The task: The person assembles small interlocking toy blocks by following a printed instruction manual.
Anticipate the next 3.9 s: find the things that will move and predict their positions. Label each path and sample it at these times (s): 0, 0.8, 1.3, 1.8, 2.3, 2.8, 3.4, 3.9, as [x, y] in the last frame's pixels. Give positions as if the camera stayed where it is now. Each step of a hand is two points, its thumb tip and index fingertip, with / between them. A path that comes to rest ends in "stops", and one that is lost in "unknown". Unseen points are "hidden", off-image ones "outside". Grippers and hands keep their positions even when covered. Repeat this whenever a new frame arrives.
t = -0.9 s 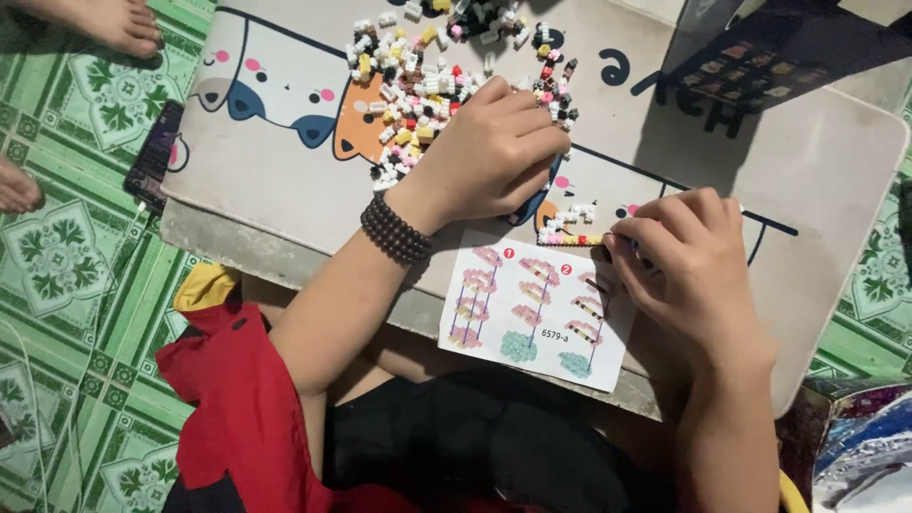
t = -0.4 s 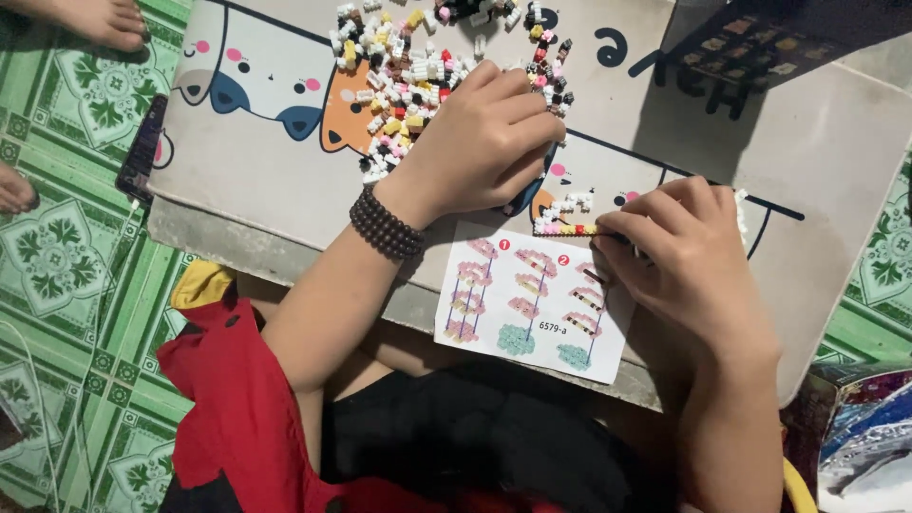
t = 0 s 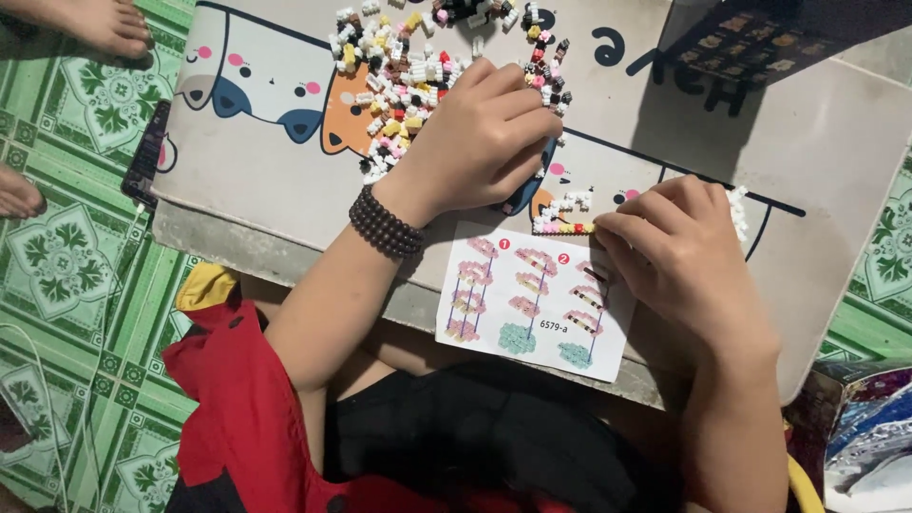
left hand: [543, 138]/[548, 135] [545, 143]/[547, 136] [528, 142]/[532, 140] [552, 167]/[527, 162] [593, 210]/[579, 191] [581, 226]/[565, 183] [557, 240]/[561, 203] [558, 235]/[568, 203]
right hand: [599, 233]/[601, 223] [605, 233]/[606, 225] [613, 222]/[603, 206] [628, 206]/[624, 194] [598, 213]/[601, 204] [611, 210]/[599, 204] [602, 216]/[595, 211] [598, 224]/[594, 208]

